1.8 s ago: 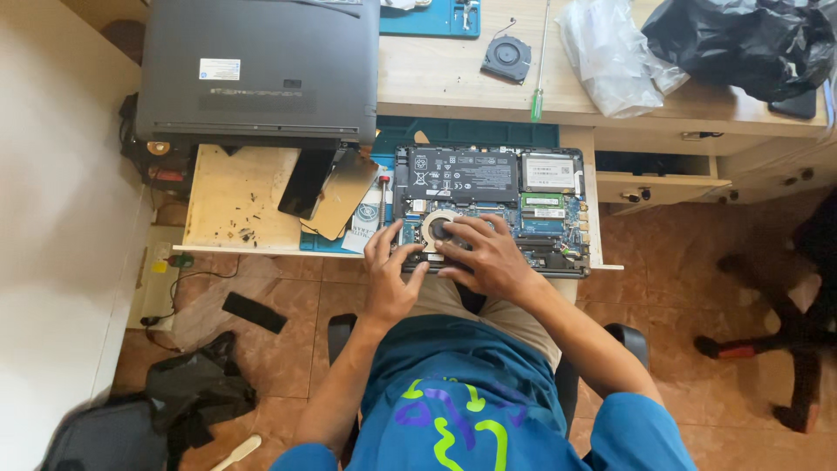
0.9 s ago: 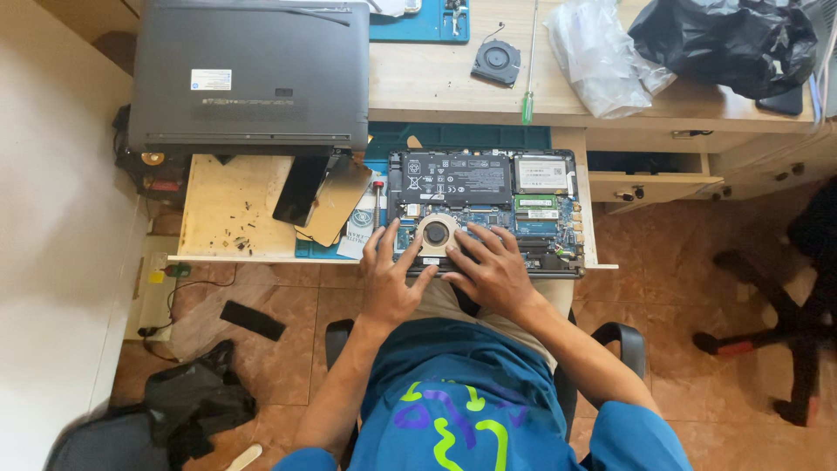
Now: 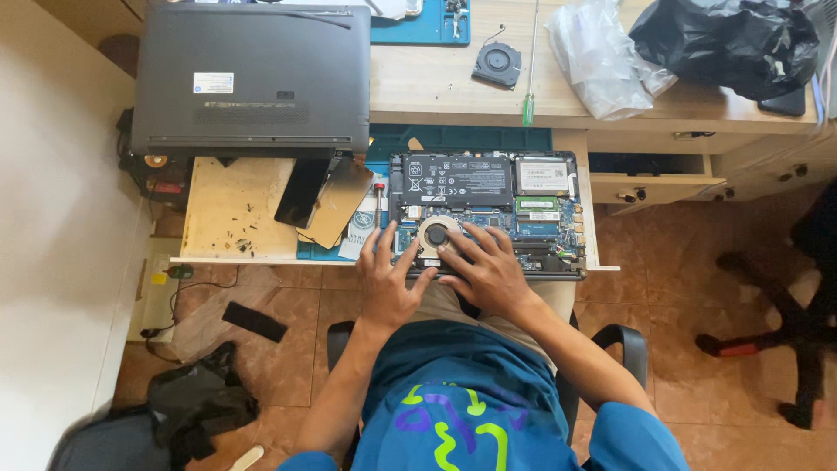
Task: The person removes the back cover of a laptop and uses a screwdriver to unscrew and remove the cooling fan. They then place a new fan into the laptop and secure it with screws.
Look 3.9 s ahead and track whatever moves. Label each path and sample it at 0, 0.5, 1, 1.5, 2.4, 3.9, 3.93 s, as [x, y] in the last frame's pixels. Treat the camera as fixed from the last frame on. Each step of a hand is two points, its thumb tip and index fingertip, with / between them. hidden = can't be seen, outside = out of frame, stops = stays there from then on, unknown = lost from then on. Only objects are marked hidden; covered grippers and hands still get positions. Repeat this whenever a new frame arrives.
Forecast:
long screwdriver with green handle: [531, 71] [531, 71] [531, 71] [540, 68] [584, 149] [549, 200] [549, 199]
left hand: [435, 269]/[417, 240] [435, 270]/[416, 238] [443, 135]/[437, 115] [453, 89]/[448, 87] [426, 128]/[431, 126] [420, 187]/[423, 183] [420, 188]/[423, 183]
right hand: [438, 278]/[440, 251] [453, 253]/[456, 225] [527, 144]/[525, 96] [540, 117]/[524, 100] [653, 177]/[641, 156] [615, 206]/[608, 192] [614, 206]/[614, 190]

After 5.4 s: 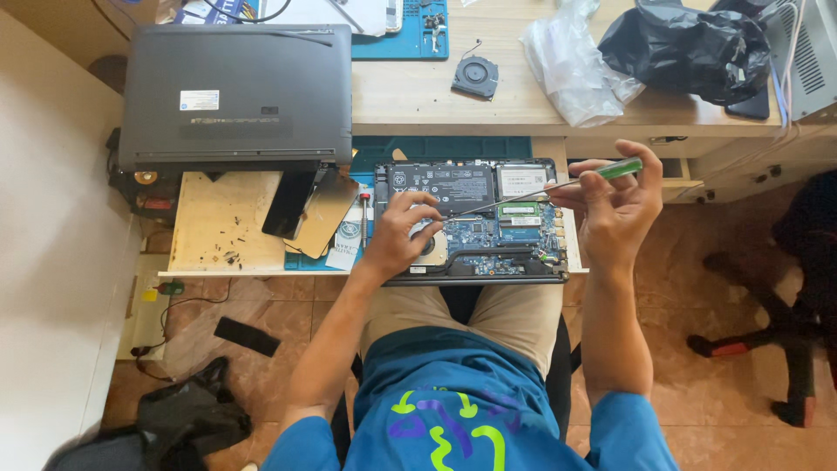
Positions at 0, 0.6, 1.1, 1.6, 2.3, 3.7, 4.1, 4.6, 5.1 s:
long screwdriver with green handle: [549, 190] [503, 182] [491, 184] [466, 191] [453, 184] [451, 187] [453, 191] [463, 187] [546, 177]
left hand: [439, 224]/[440, 221] [414, 246]/[440, 227] [416, 248]/[438, 230] [418, 245]/[438, 229] [418, 246]/[437, 229] [414, 246]/[432, 227] [409, 240]/[425, 219] [416, 127]/[413, 109] [438, 102]/[433, 98]
right hand: [593, 173]/[625, 145] [514, 170]/[536, 134] [496, 175]/[513, 137] [463, 192]/[474, 141] [443, 170]/[455, 134] [443, 175]/[450, 153] [447, 178]/[455, 148] [465, 174]/[469, 148] [565, 179]/[622, 142]

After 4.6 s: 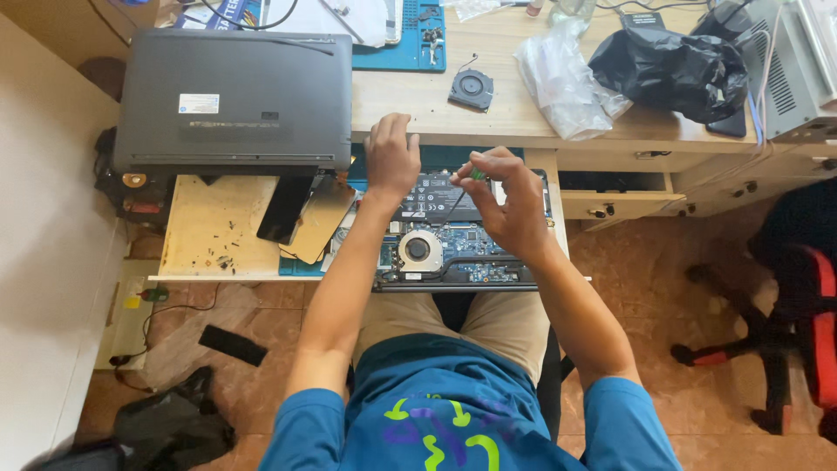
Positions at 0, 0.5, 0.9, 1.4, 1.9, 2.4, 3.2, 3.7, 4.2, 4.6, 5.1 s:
long screwdriver with green handle: [464, 194] [545, 185] [553, 193] [522, 230] [498, 236] [498, 233] [494, 226] [437, 229] [427, 229] [422, 231] [400, 233]
left hand: [413, 136]/[411, 118] [435, 113]/[430, 109] [443, 102]/[433, 108] [385, 257]/[370, 240] [389, 267]/[380, 253] [394, 265]/[381, 254] [358, 255]/[385, 238] [367, 267]/[414, 250] [365, 265]/[410, 249] stops
right hand: [466, 181]/[471, 156] [562, 187]/[617, 153] [588, 188]/[637, 166] [575, 221]/[621, 201] [547, 223]/[589, 204] [541, 222]/[584, 192] [533, 212]/[580, 178] [447, 222]/[474, 175] [436, 221]/[458, 175] [428, 225]/[443, 181] [408, 221]/[406, 184]

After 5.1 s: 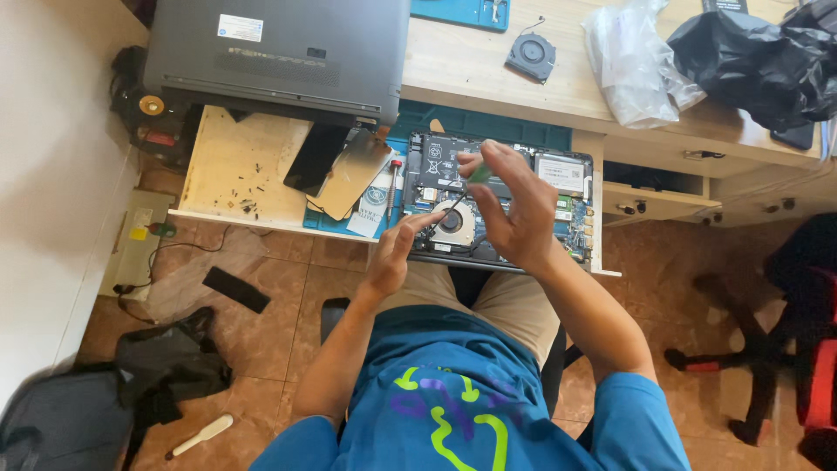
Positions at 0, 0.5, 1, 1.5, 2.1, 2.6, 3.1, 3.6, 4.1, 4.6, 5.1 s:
long screwdriver with green handle: [462, 198] [461, 196] [456, 196] [455, 198] [454, 196] [539, 195] [668, 170] [640, 141] [624, 149] [617, 155] [600, 153]
left hand: [403, 226]/[444, 216] [403, 225]/[443, 214] [439, 268]/[416, 211] [432, 266]/[412, 210] [433, 265]/[413, 211] [445, 237]/[420, 189] [464, 82]/[457, 69] [502, 115]/[504, 121] [496, 140]/[493, 136] [495, 169]/[501, 141] [483, 193]/[503, 167]
right hand: [471, 185]/[479, 143] [470, 184]/[473, 152] [459, 183]/[465, 152] [453, 187]/[464, 158] [450, 182]/[453, 154] [571, 192]/[624, 154] [739, 166]/[799, 165] [712, 145]/[753, 150] [687, 149]/[728, 152] [680, 138]/[726, 137] [646, 132]/[697, 100]

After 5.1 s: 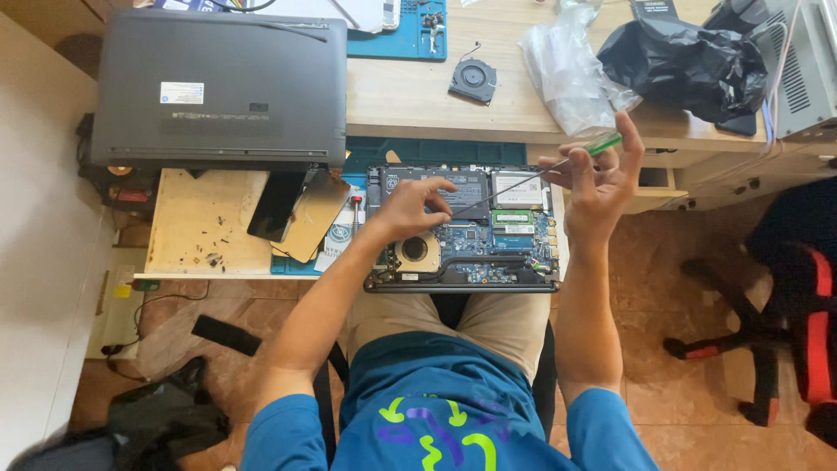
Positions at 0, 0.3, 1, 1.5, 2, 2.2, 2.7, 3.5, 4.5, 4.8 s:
long screwdriver with green handle: [541, 174] [528, 168] [495, 179] [475, 191] [467, 179] [476, 174] [483, 171] [497, 164] stops
left hand: [444, 219]/[459, 192] [434, 214]/[459, 190] [424, 232]/[454, 196] [419, 235]/[451, 198] [418, 235]/[449, 198] [420, 232]/[447, 194] [434, 226]/[446, 193] [442, 217]/[447, 194] [442, 220]/[453, 195] [427, 221]/[453, 198]
right hand: [580, 151]/[621, 116] [561, 140]/[597, 105] [507, 164]/[533, 124] [480, 177]/[491, 143] [476, 162]/[486, 119] [487, 154]/[502, 111] [497, 150]/[518, 104] [514, 147]/[541, 101] [511, 150]/[542, 102] [506, 151]/[534, 104]

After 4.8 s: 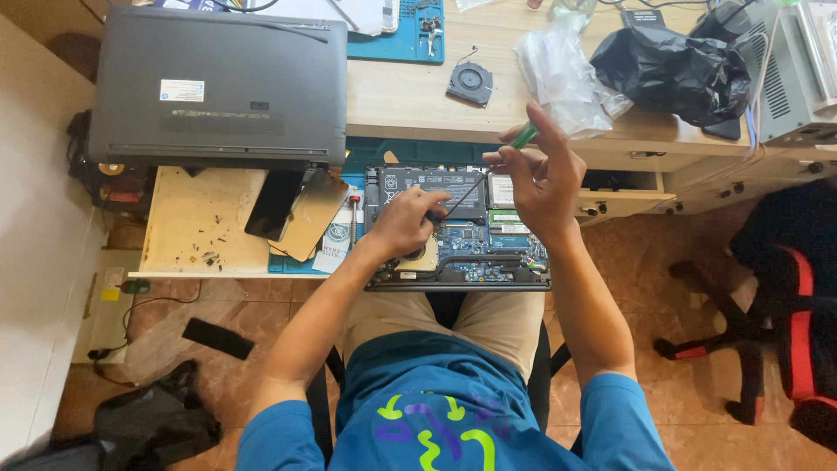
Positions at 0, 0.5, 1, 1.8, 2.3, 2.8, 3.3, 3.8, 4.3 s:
long screwdriver with green handle: [493, 167] [487, 169] [483, 171] [466, 180] [462, 179] [462, 179] [466, 177] [465, 182] [465, 185]
right hand: [505, 150]/[533, 105] [499, 153]/[522, 110] [493, 156]/[515, 113] [463, 165]/[487, 123] [461, 166]/[476, 125] [461, 167]/[478, 124] [463, 163]/[485, 124] [461, 169]/[482, 129] [463, 171]/[483, 131]

